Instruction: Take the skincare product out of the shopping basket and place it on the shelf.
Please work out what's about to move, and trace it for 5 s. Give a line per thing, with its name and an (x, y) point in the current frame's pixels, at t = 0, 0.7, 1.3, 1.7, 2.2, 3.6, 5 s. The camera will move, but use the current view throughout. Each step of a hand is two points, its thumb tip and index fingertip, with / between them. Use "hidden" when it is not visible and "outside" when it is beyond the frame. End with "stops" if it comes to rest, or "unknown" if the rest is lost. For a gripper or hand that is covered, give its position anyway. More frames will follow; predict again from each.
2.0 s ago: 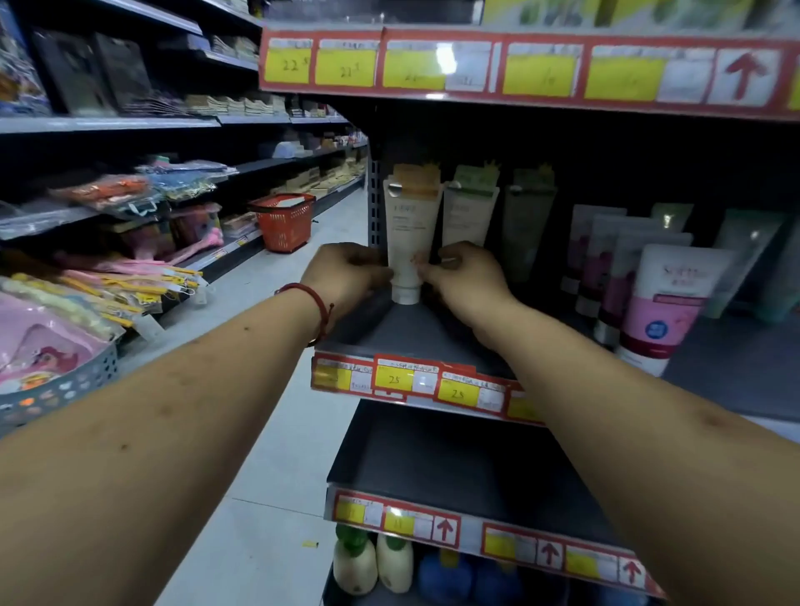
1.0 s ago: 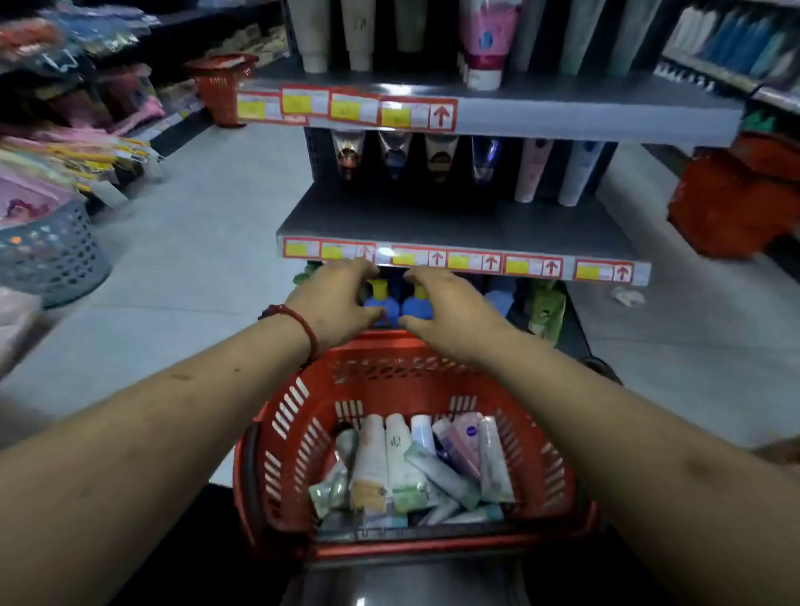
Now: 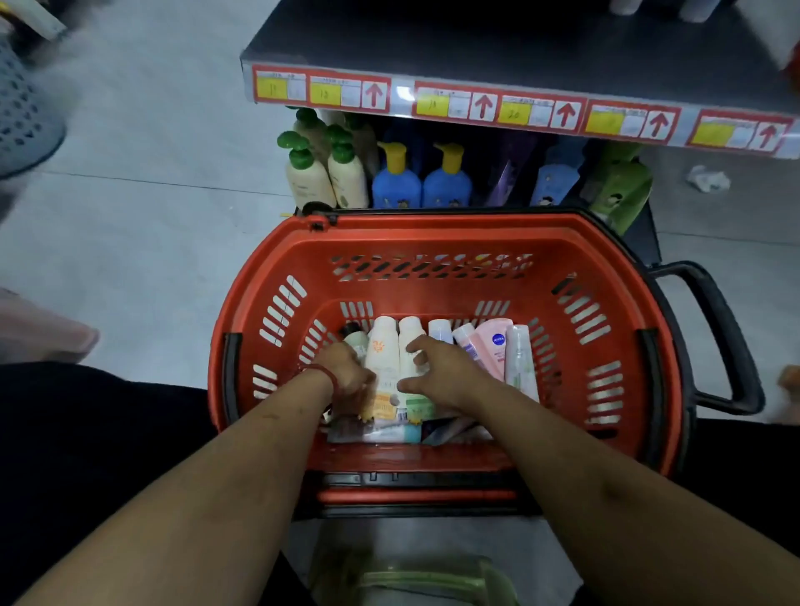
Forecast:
cream tube with orange top: (381, 369) (361, 336) (383, 307) (387, 300) (387, 268) outside outside
left hand: (375, 372)/(359, 369) (347, 337)/(342, 328) (379, 308)/(373, 300) (380, 332)/(380, 316) (371, 299)/(378, 278) outside (383, 184)/(370, 141)
right hand: (398, 387)/(408, 348) (399, 350)/(393, 312) (394, 325)/(399, 318) (396, 322)/(398, 317) (408, 297)/(403, 279) outside (419, 198)/(433, 133)

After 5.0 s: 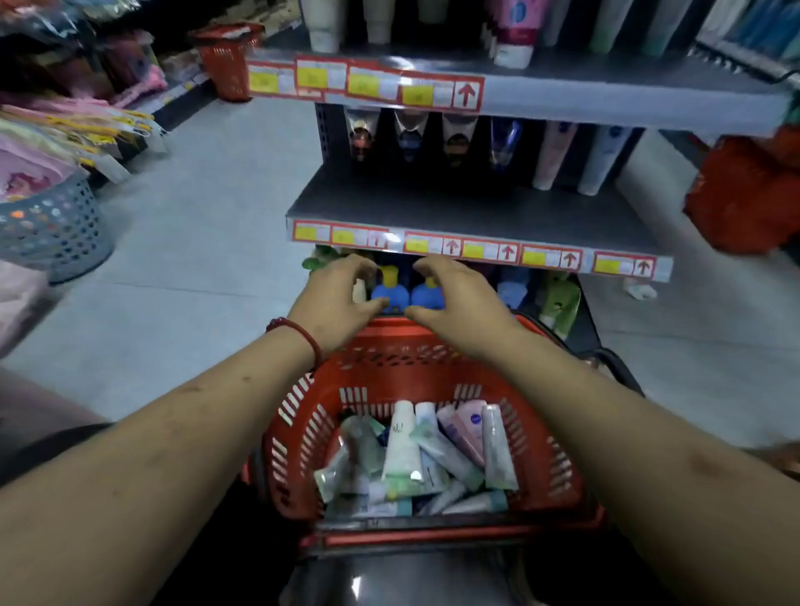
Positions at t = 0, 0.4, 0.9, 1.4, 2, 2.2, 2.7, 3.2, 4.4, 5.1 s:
cream tube with green top: (402, 447) (402, 447) (402, 447) (389, 434) (379, 399) (385, 397) (390, 401) (404, 329) outside outside
left hand: (385, 300)/(377, 274) (400, 404)/(387, 380) (396, 450)/(386, 449) (384, 452)/(380, 439) (376, 398)/(369, 393) (383, 416)/(380, 407) (381, 420)/(382, 410) (391, 353)/(393, 329) outside (367, 14)/(377, 3)
right hand: (409, 309)/(417, 271) (435, 403)/(443, 369) (414, 459)/(424, 440) (416, 440)/(417, 419) (384, 438)/(393, 422) (387, 430)/(396, 418) (401, 415)/(398, 406) (417, 342)/(414, 325) outside (383, 2)/outside

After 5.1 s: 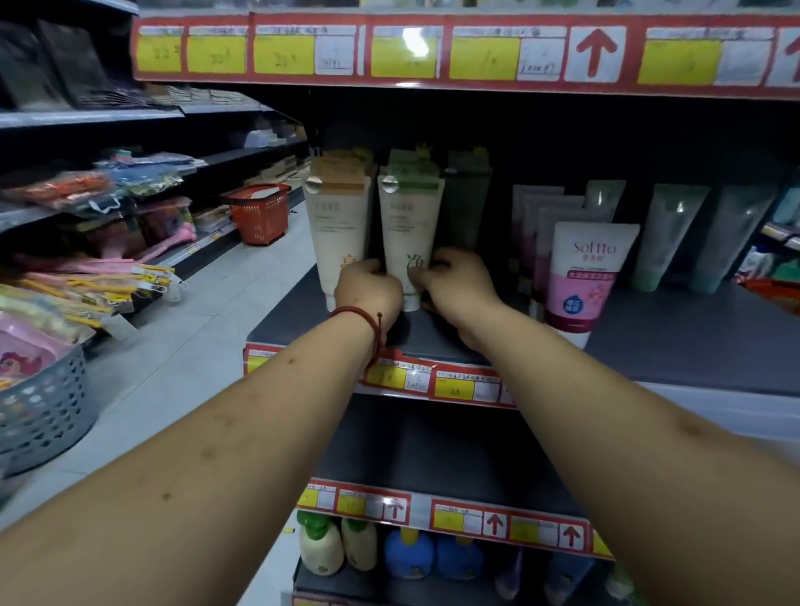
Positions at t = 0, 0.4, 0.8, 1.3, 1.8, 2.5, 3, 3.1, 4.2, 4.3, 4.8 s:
left hand: (390, 282)/(402, 269) (391, 282)/(404, 265) (397, 278)/(402, 266) (399, 336)/(374, 287) outside/(405, 601) outside outside outside outside outside outside
right hand: (409, 272)/(413, 261) (415, 266)/(417, 260) (416, 263)/(420, 262) (443, 329)/(458, 279) outside/(485, 593) outside outside outside outside outside outside

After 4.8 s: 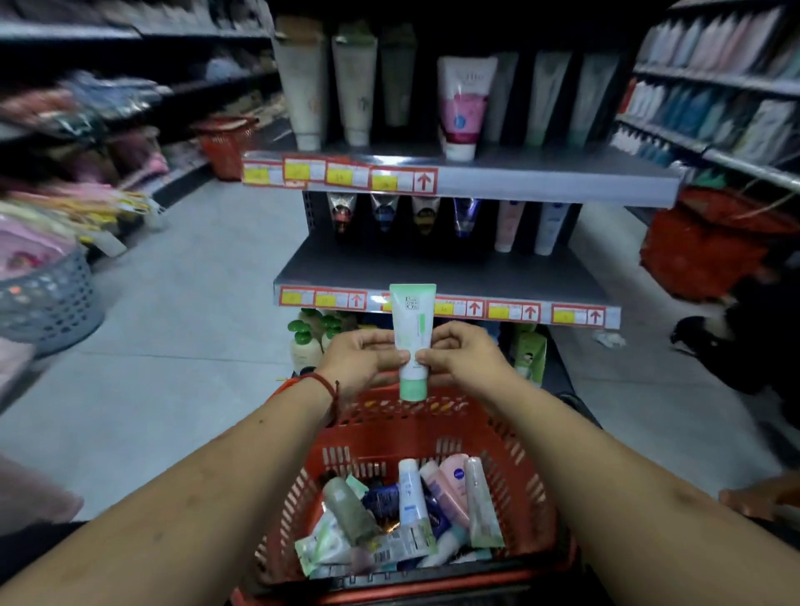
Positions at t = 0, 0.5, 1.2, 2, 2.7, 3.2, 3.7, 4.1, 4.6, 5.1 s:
slim white tube with mint green cap: (412, 340) (449, 238) (556, 115) (519, 106) (511, 104) stops
left hand: (408, 360)/(406, 345) (447, 253)/(444, 238) (558, 118)/(552, 107) (519, 126)/(523, 124) unknown
right hand: (419, 357)/(425, 347) (458, 252)/(463, 241) (566, 123)/(571, 118) (523, 122)/(535, 103) unknown

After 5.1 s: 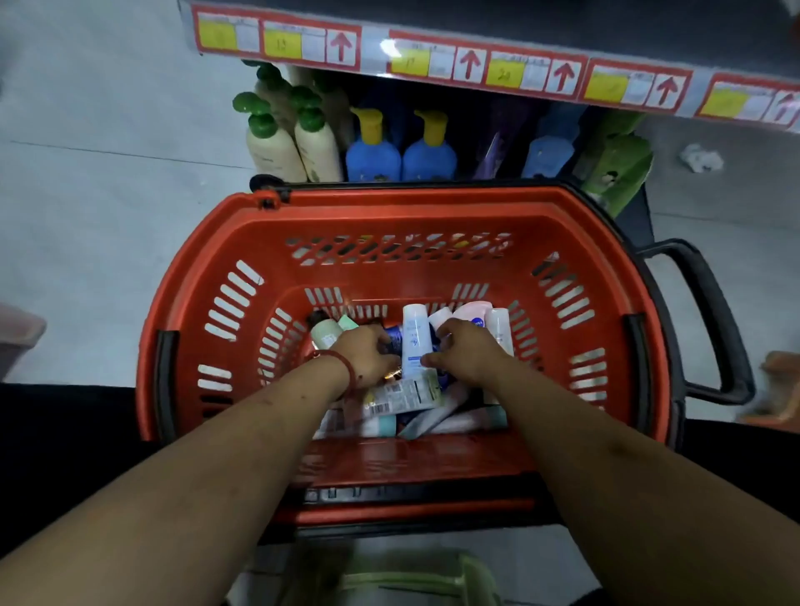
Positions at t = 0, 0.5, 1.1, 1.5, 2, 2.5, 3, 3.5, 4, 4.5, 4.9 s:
light blue Nivea tube: (416, 340) (414, 338) (419, 293) (433, 112) (417, 71) (357, 14) (418, 32) outside outside outside outside
left hand: (398, 359)/(389, 348) (403, 365)/(400, 353) (405, 308)/(407, 287) (421, 194)/(433, 77) (352, 51)/(356, 35) (341, 14)/(352, 12) (393, 79)/(391, 31) (426, 49)/outside outside outside outside
right hand: (423, 361)/(438, 341) (421, 347)/(425, 342) (432, 298)/(433, 280) (460, 122)/(456, 98) (496, 69)/(484, 76) (398, 102)/(403, 116) (433, 67)/(414, 58) (468, 45)/outside outside outside outside

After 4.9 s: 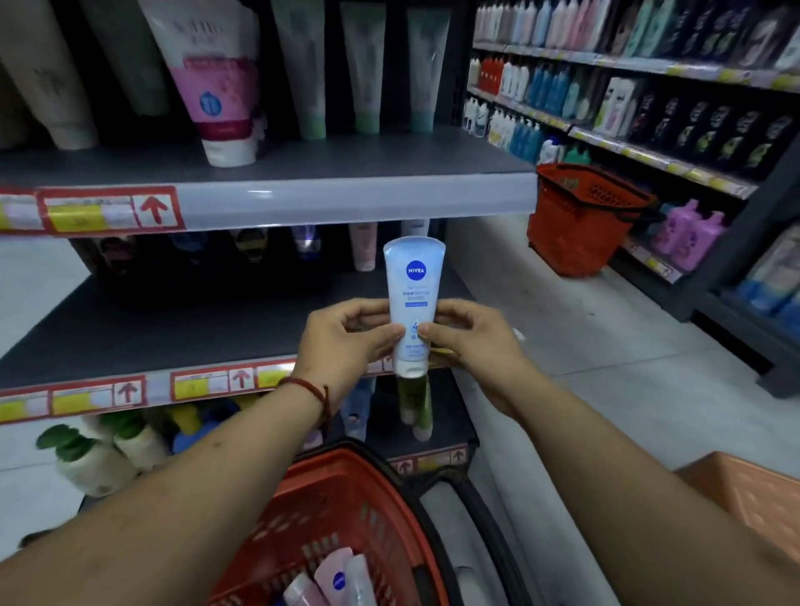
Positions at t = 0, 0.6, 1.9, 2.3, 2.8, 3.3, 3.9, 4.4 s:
light blue Nivea tube: (414, 304) (418, 244) (423, 238) (424, 238) (422, 246) (422, 246) (422, 246) hidden
left hand: (401, 333)/(399, 308) (407, 272)/(403, 258) (413, 277)/(409, 267) (412, 280)/(407, 267) (321, 340)/(310, 305) (156, 592)/(145, 510) outside outside
right hand: (421, 331)/(419, 314) (418, 268)/(423, 253) (423, 266)/(431, 257) (425, 267)/(436, 262) (380, 329)/(391, 288) (194, 569)/(213, 474) outside outside

